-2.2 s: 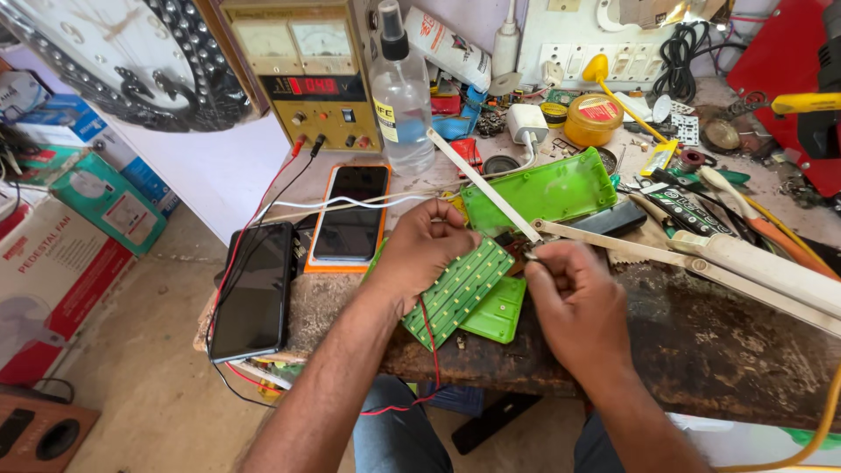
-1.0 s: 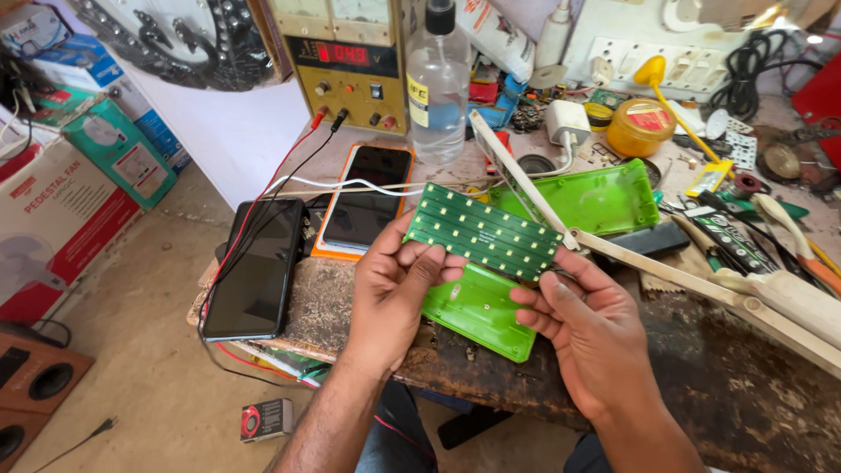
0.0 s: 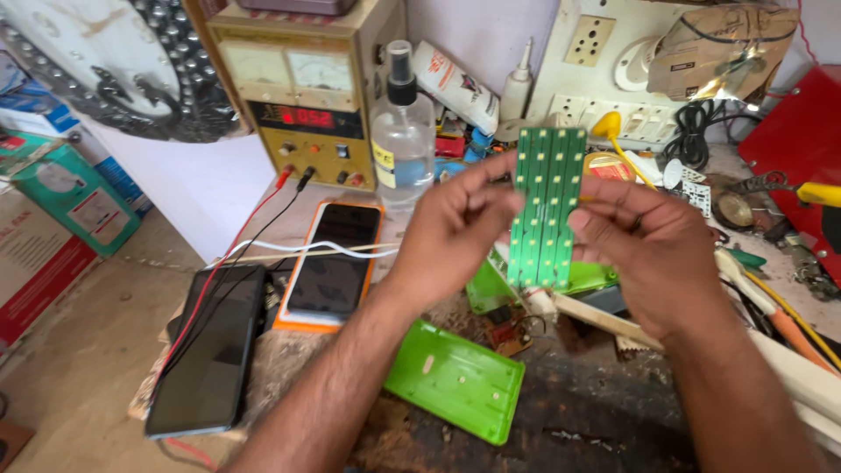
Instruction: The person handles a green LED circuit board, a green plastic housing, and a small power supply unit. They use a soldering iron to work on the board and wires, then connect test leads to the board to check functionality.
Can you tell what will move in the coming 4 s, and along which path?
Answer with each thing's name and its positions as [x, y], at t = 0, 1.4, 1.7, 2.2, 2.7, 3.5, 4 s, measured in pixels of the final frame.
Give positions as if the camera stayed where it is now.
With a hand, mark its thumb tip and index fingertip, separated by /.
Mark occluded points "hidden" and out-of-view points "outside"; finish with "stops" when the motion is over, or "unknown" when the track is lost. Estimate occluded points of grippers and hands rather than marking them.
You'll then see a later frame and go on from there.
green LED circuit board: [547, 208] [550, 184] [532, 191] [517, 190] [513, 196] [513, 189] [481, 183]
left hand: [522, 195]/[529, 144] [518, 200]/[522, 139] [501, 207]/[507, 145] [484, 204]/[491, 144] [478, 210]/[486, 148] [477, 207]/[488, 144] [482, 195]/[487, 176]
right hand: [579, 217]/[571, 184] [584, 213]/[574, 167] [564, 216]/[557, 173] [548, 218]/[540, 171] [546, 224]/[537, 178] [543, 215]/[537, 173] [720, 154]/[725, 171]

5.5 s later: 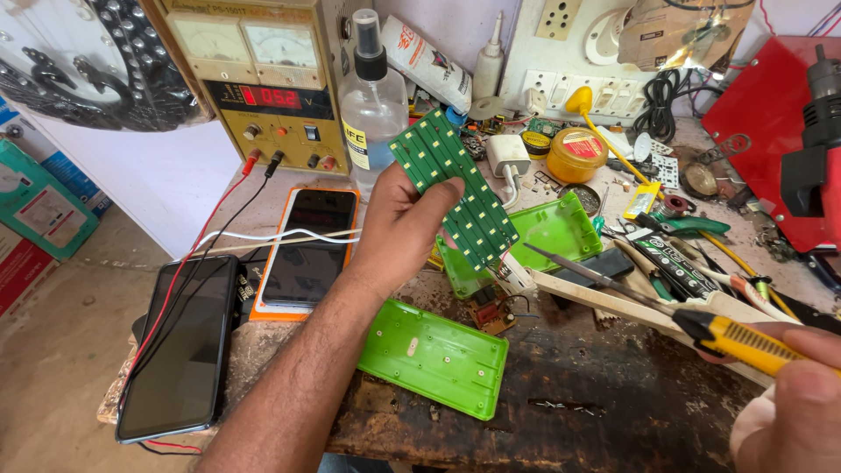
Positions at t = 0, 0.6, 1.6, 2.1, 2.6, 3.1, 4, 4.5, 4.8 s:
green LED circuit board: [455, 189] [453, 187] [449, 186] [449, 180] [448, 180] [448, 178] stops
yellow soldering iron: [729, 336] [701, 319] [697, 310] [685, 326] [679, 322] [685, 322] [687, 317] [681, 314] [721, 316]
left hand: [456, 186]/[468, 186] [458, 185]/[468, 185] [452, 184]/[461, 187] [451, 177]/[458, 182] [450, 178]/[456, 179] [450, 177]/[456, 179] [447, 173]/[453, 172] stops
right hand: [800, 381]/[786, 367] [769, 365]/[758, 347] [752, 322]/[741, 319] [757, 366]/[737, 351] [745, 360]/[727, 339] [757, 352]/[728, 336] [762, 338]/[737, 325] [751, 353]/[727, 338] [802, 327]/[751, 307]

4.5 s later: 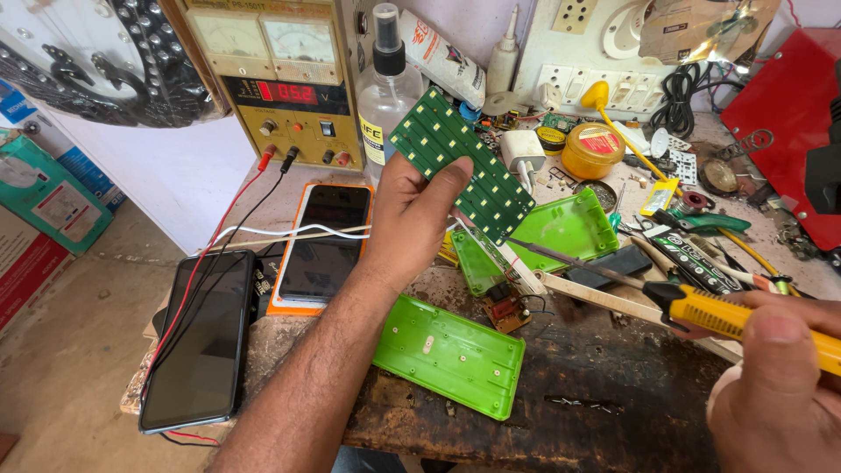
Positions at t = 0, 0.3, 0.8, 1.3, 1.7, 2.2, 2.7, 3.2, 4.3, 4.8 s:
green LED circuit board: [463, 167] [464, 165] [463, 179] [411, 179] [425, 181] [429, 184] [396, 298] [330, 343] [477, 365] [477, 365]
yellow soldering iron: [699, 309] [739, 311] outside outside [820, 156] stops
white folding lamp body: [670, 321] [670, 321] [670, 321] [670, 321] [670, 321] [739, 334] [709, 297] [728, 308] stops
flat green plastic cover: [445, 356] [445, 356] [445, 356] [445, 356] [445, 356] [445, 356] [445, 356] [443, 354] [587, 259] [593, 263]
black test lead: [177, 441] [177, 441] [177, 441] [177, 441] [177, 441] [177, 441] [177, 441] [177, 441] [177, 441] [200, 429]
left hand: [463, 167]/[469, 166] [464, 163]/[468, 165] [461, 175]/[466, 172] [413, 176]/[432, 157] [422, 175]/[424, 116] [423, 171]/[437, 121] [370, 267]/[383, 236] [300, 316]/[304, 282] [232, 280]/[145, 258] [193, 426]/[180, 407]
right hand: [770, 348]/[744, 333] [823, 323]/[769, 303] outside outside [747, 185]/[804, 160] [710, 348]/[716, 294] [655, 300]/[710, 231] [473, 431]/[494, 378] [618, 299]/[634, 293] [631, 297]/[641, 291]

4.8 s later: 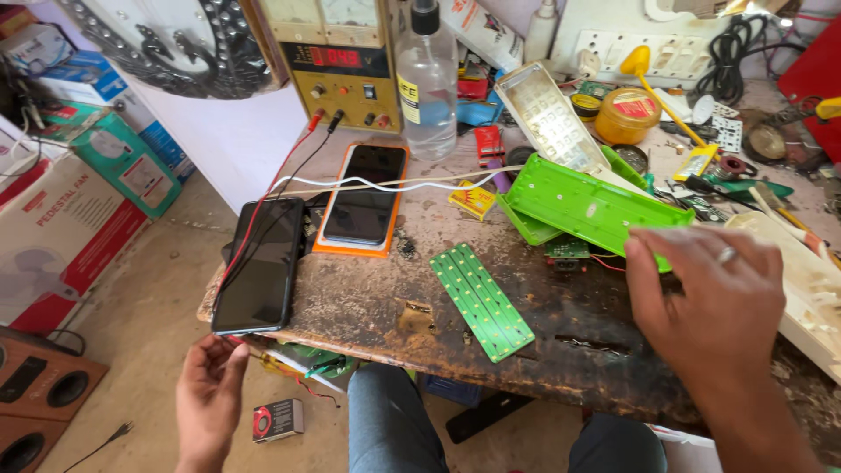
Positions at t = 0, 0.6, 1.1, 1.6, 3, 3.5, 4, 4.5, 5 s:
red test lead: [233, 342] [247, 370] [269, 340] [330, 422] [343, 389] [347, 385] [341, 380] stops
black test lead: [247, 347] [263, 376] [274, 348] [336, 430] outside outside [527, 455] stops
left hand: [242, 348]/[232, 333] [253, 388]/[279, 385] [106, 280]/[163, 288] [309, 393]/[328, 387] [483, 378]/[487, 361] [490, 384]/[483, 376] [487, 360]/[493, 345] [490, 360]/[498, 351] [483, 395]/[496, 369]
right hand: [634, 244]/[644, 239] [477, 465]/[469, 437] [477, 464]/[470, 462] outside/[642, 462] [594, 367]/[599, 351] [571, 380]/[571, 360] [577, 352]/[576, 333] stops

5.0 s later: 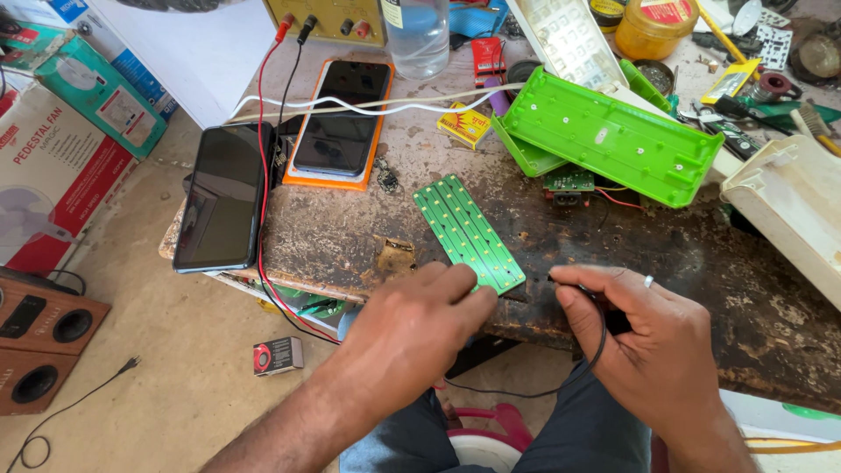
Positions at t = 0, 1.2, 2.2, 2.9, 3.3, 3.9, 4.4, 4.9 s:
red test lead: [297, 321] [286, 316] [306, 334] [496, 348] [499, 364] [492, 360] [484, 362] [480, 365]
black test lead: [499, 392] [492, 380] [496, 409] [431, 384] [430, 385] [426, 383] [420, 388] [420, 389]
left hand: [460, 336]/[475, 309] [465, 333]/[477, 312] [477, 341]/[500, 306] [468, 311]/[474, 288] [472, 303]/[472, 284] [462, 305]/[470, 287] stops
right hand: [564, 295]/[567, 270] [542, 296]/[530, 277] [528, 357]/[505, 332] [588, 290]/[583, 276] [575, 294]/[578, 279] [532, 277]/[534, 261] [526, 282]/[523, 269] [530, 290]/[517, 273]

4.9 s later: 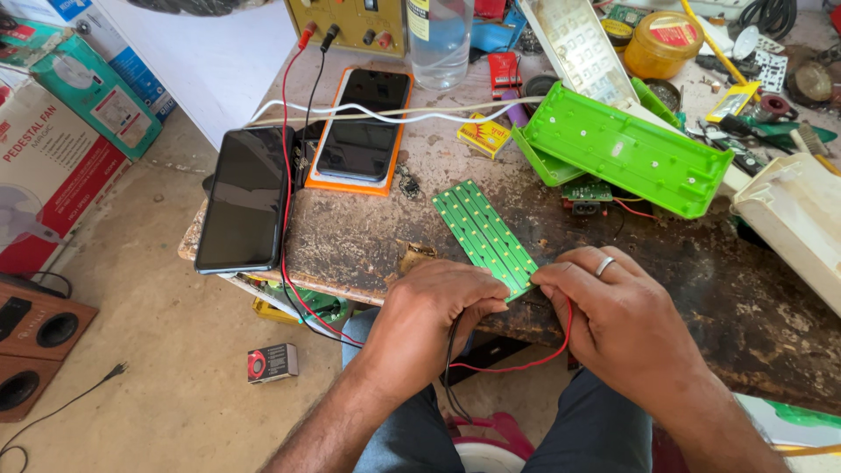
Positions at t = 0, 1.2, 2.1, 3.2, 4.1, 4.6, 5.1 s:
red test lead: [506, 369] [332, 318] [323, 305] [524, 351] [509, 364] [345, 330] [343, 330]
black test lead: [449, 392] [307, 316] [304, 304] [319, 320] [328, 327] [323, 328] [321, 332]
left hand: [488, 311]/[497, 295] [493, 305]/[497, 293] [501, 299]/[492, 293] [488, 310]/[493, 301] [484, 312]/[501, 295] [488, 308]/[498, 295] [510, 308]/[511, 288]
right hand: [555, 296]/[543, 280] [548, 292]/[533, 261] [543, 287]/[530, 263] [561, 277]/[557, 267] [551, 287]/[548, 279] [554, 294]/[542, 277] [558, 286]/[551, 266]

